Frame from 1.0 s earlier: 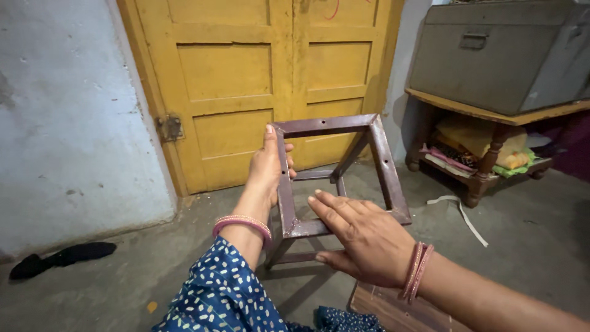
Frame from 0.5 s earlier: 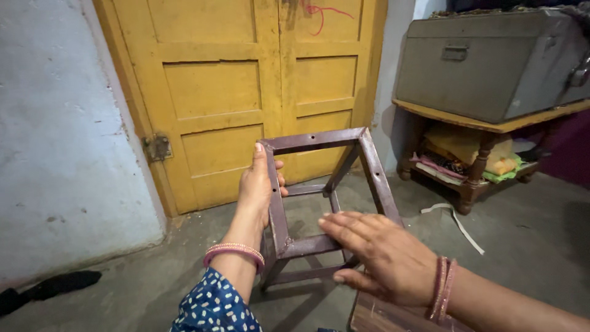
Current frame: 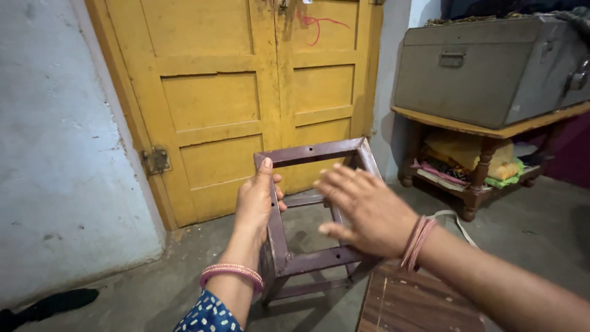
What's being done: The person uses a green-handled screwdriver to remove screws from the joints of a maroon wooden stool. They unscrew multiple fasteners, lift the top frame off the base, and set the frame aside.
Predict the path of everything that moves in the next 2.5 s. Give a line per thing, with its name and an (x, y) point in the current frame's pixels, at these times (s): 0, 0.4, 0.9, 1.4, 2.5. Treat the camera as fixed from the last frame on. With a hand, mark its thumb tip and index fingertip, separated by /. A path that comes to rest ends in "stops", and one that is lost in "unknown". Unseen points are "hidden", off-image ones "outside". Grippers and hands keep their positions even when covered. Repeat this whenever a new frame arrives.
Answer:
maroon stool frame: (319, 218) (318, 216) (319, 211) (317, 209) (317, 206)
left hand: (266, 160)/(279, 180) (263, 159)/(277, 179) (272, 172)/(276, 179) (270, 171)/(274, 181) (282, 178)/(262, 166)
right hand: (317, 230)/(317, 180) (352, 268)/(343, 222) (350, 258)/(355, 231) (352, 256)/(342, 220) (342, 200)/(336, 171)

